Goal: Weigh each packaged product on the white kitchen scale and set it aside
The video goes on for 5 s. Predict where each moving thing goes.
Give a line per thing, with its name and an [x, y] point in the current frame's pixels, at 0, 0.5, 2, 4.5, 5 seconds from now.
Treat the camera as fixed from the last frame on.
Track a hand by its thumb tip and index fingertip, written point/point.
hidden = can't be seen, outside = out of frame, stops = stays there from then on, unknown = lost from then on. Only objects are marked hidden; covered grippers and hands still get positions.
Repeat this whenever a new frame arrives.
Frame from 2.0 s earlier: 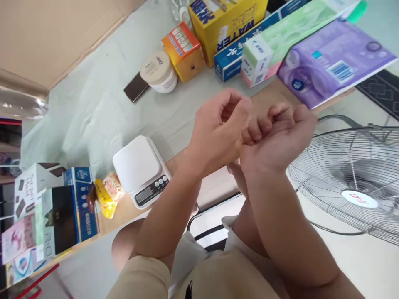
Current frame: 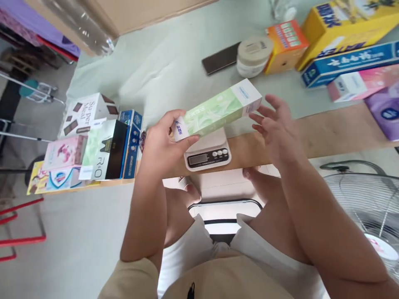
light green toothpaste box: [217, 111] [182, 119] [42, 168] [119, 139] [67, 167]
left hand: [196, 138]/[187, 117] [191, 146]/[182, 134] [70, 182]/[55, 165] unknown
right hand: [258, 120]/[263, 100] [222, 118]/[221, 109] unknown

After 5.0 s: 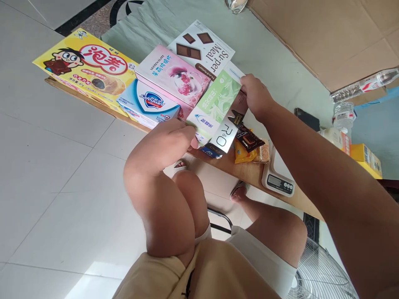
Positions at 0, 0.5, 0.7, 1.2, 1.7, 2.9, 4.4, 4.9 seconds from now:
light green toothpaste box: [216, 104] [215, 95] stops
purple tissue pack: [355, 215] [355, 215] [355, 215] [355, 215] [361, 214] hidden [306, 159] [303, 136]
left hand: [194, 137]/[196, 147] [253, 173]/[243, 186] [310, 191]/[305, 195] [344, 220]/[340, 226] [370, 232]/[385, 217] unknown

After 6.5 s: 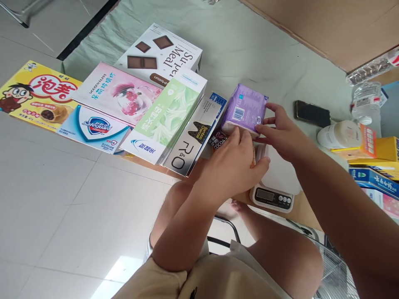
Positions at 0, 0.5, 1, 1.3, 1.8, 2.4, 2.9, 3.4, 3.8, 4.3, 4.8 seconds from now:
round Dove cream jar: [340, 135] [340, 135] [340, 135] [340, 135] [340, 135] [348, 129] [365, 145] [321, 172] [352, 173] [352, 173] [320, 171]
left hand: [263, 155]/[253, 143] [264, 162]/[251, 159] [263, 164]/[251, 165] [277, 165]/[274, 154] [340, 212]/[331, 209] [339, 146]/[353, 118] [350, 163]/[386, 133] [323, 197]/[329, 157] [325, 156]/[308, 168] [328, 163]/[291, 179] [302, 193]/[305, 148]
right hand: [251, 128]/[260, 105] [244, 134]/[252, 102] [238, 134]/[241, 109] [324, 155]/[327, 140] [374, 190]/[355, 188] [368, 182]/[361, 181] [355, 175]/[351, 176] [341, 177]/[331, 178] [337, 175]/[328, 174] [338, 182]/[331, 182] [332, 183]/[328, 173]

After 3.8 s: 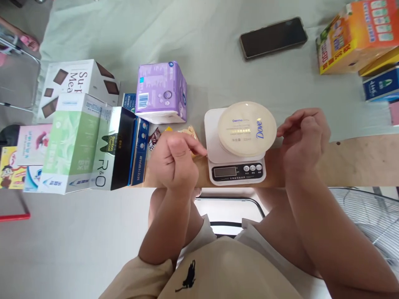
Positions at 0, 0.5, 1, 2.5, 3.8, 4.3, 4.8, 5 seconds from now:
round Dove cream jar: [247, 130] [247, 130] [246, 133] [112, 76] stops
orange box: [355, 37] [355, 37] [355, 37] hidden [371, 33] [382, 46] [250, 118] [252, 123]
left hand: [173, 132]/[199, 144] [185, 138]/[193, 163] [251, 163]/[228, 110] [140, 145]/[92, 108] [341, 67]/outside [342, 87]/[377, 11] [243, 152]/[254, 87] [244, 153]/[262, 92]
right hand: [299, 120]/[288, 123] [305, 127]/[297, 131] [286, 135]/[282, 124] [125, 98]/[103, 65] [387, 112]/[388, 116] outside/[387, 120] [287, 123]/[278, 132] [288, 117]/[279, 124]

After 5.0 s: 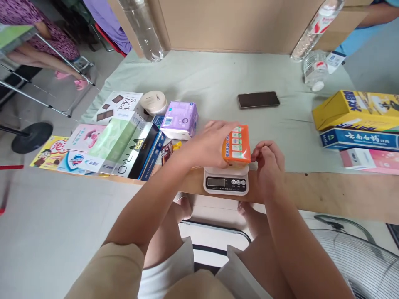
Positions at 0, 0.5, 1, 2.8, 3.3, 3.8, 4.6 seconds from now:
orange box: [236, 145] [231, 147] [226, 147] [104, 113] [102, 107] stops
pink toothpaste box: [372, 160] [372, 160] [372, 160] [372, 160] [372, 160] [372, 160] [398, 155]
left hand: [230, 165]/[244, 128] [228, 155]/[222, 137] [208, 157]/[210, 132] outside/[45, 140] outside unknown
right hand: [260, 145]/[256, 149] [232, 166]/[244, 137] [220, 167]/[229, 138] [100, 118]/[97, 103] [59, 73]/[64, 72] [313, 147]/[297, 147] outside/[394, 189]

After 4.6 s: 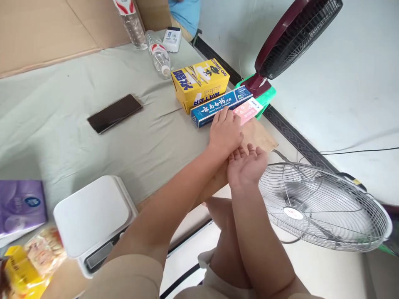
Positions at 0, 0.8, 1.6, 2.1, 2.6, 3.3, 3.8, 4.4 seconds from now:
pink toothpaste box: [244, 112] [77, 231] [78, 235] hidden outside outside outside outside
left hand: [238, 131]/[237, 119] [102, 266]/[78, 239] [73, 293]/[65, 254] unknown
right hand: [257, 145]/[249, 145] [96, 241]/[77, 210] [96, 247]/[101, 213] unknown

